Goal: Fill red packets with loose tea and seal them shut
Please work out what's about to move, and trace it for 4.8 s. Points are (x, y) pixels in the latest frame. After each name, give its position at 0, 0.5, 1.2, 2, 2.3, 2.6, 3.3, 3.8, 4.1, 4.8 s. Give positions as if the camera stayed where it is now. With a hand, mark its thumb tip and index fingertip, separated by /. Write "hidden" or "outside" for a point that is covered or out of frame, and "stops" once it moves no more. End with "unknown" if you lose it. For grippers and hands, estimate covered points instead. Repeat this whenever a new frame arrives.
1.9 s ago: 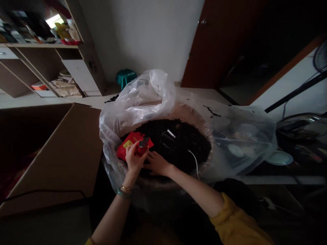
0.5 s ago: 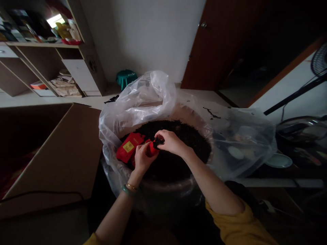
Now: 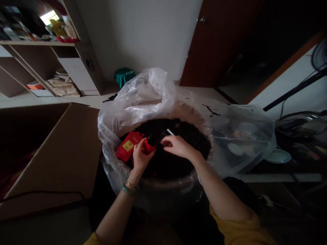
red tea packet: (148, 147) (146, 147) (149, 147) (146, 148) (148, 147) (152, 145) (153, 145) (151, 147) (155, 152) (156, 156)
left hand: (153, 150)/(146, 139) (151, 148)/(144, 139) (153, 149)/(148, 139) (152, 148)/(146, 139) (154, 150)/(146, 139) (154, 151)/(149, 141) (154, 152)/(151, 142) (157, 153)/(151, 141) (156, 150)/(154, 146) (155, 146)/(154, 146)
right hand: (164, 149)/(159, 145) (160, 157)/(157, 144) (156, 144)/(151, 138) (161, 143)/(158, 142) (152, 149)/(152, 149) (154, 148)/(156, 148) (150, 151)/(155, 150) (152, 151)/(153, 150) (159, 147)/(155, 148) (157, 146)/(158, 147)

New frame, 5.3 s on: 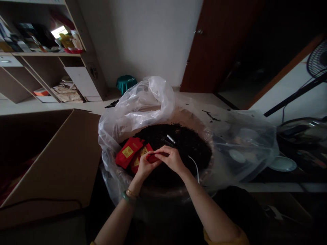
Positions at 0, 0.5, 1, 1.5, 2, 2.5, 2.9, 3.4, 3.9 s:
red tea packet: (153, 158) (156, 159) (156, 160) (157, 164) (154, 161) (155, 164) stops
black handheld heat sealer with white cord: (173, 144) (173, 144) (173, 144) (173, 144) (171, 143) (161, 150) (159, 151) stops
right hand: (155, 153)/(153, 151) (153, 163)/(152, 157) (155, 161)/(155, 158) (156, 153)/(159, 154) (169, 147)/(172, 138) (161, 157)/(158, 145) (158, 153)/(156, 150) stops

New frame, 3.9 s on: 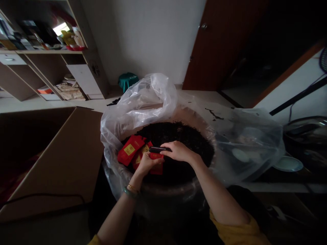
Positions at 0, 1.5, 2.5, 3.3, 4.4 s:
red tea packet: (143, 153) (143, 153) (141, 151) (151, 151) (157, 159)
black handheld heat sealer with white cord: (161, 150) (169, 151) stops
left hand: (164, 159)/(162, 157) (152, 147)/(157, 153) (137, 149)/(136, 145) (152, 152)/(150, 146) (153, 164)/(155, 156)
right hand: (161, 152)/(158, 148) (163, 150)/(165, 152) (149, 148)/(146, 145) (158, 148)/(151, 139) (157, 160)/(157, 160)

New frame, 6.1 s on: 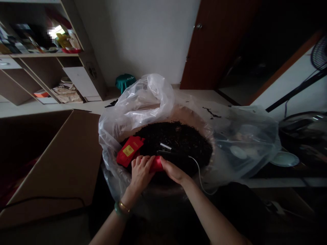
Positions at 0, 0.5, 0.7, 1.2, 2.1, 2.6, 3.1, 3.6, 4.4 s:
red tea packet: (156, 165) (143, 158) (142, 158) (141, 159) (152, 154) (153, 154) (147, 153) (145, 155) (150, 154)
black handheld heat sealer with white cord: (169, 152) (172, 141) stops
left hand: (151, 168)/(154, 156) (147, 159)/(142, 153) (146, 159)/(139, 153) (146, 159)/(139, 153) (155, 156)/(151, 148) (155, 157)/(152, 148) (152, 153)/(145, 147) (149, 153)/(142, 147) (154, 155)/(149, 147)
right hand: (160, 157)/(150, 164) (164, 146)/(161, 143) (148, 162)/(147, 140) (154, 171)/(147, 152) (157, 149)/(153, 145) (158, 149)/(151, 152) (170, 170)/(164, 148) (152, 179)/(145, 161) (160, 147)/(156, 145)

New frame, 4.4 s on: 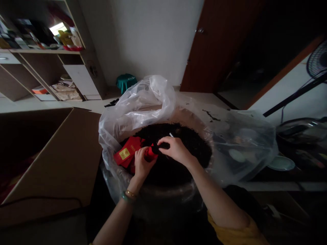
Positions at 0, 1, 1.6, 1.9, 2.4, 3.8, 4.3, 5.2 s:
red tea packet: (150, 154) (149, 157) (149, 157) (157, 151) (155, 155) (153, 160) (151, 160) (154, 165)
left hand: (154, 156)/(149, 148) (150, 158)/(149, 147) (151, 158)/(151, 149) (157, 158)/(153, 153) (160, 163)/(156, 161) (159, 163)/(153, 153) (160, 163)/(153, 156) (153, 155)/(152, 156)
right hand: (161, 148)/(157, 146) (154, 162)/(149, 160) (150, 163)/(151, 162) (158, 151)/(161, 152) (156, 152)/(160, 158) (169, 148)/(166, 146) (156, 153)/(152, 154) (157, 157)/(157, 159)

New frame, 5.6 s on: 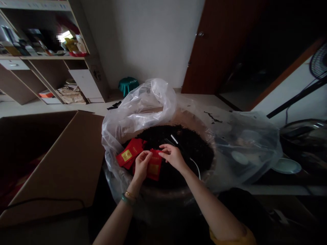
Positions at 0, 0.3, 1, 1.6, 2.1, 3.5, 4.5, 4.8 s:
red tea packet: (154, 165) (154, 166) (157, 169) (156, 167) (155, 171) (155, 171) (154, 174) (158, 164)
black handheld heat sealer with white cord: (175, 144) (175, 144) (175, 144) (175, 143) (157, 156) (161, 154) (170, 148) (170, 148)
left hand: (152, 153)/(150, 155) (154, 155)/(153, 152) (162, 163)/(160, 161) (161, 162)/(159, 160) (163, 165)/(160, 161) (160, 158)/(159, 157) (154, 155)/(153, 160) (161, 160)/(159, 154)
right hand: (158, 153)/(157, 148) (156, 156)/(156, 156) (157, 153)/(157, 153) (175, 147)/(176, 140) (160, 160)/(156, 153) (164, 156)/(160, 150) (157, 157)/(158, 160) (165, 149)/(166, 147)

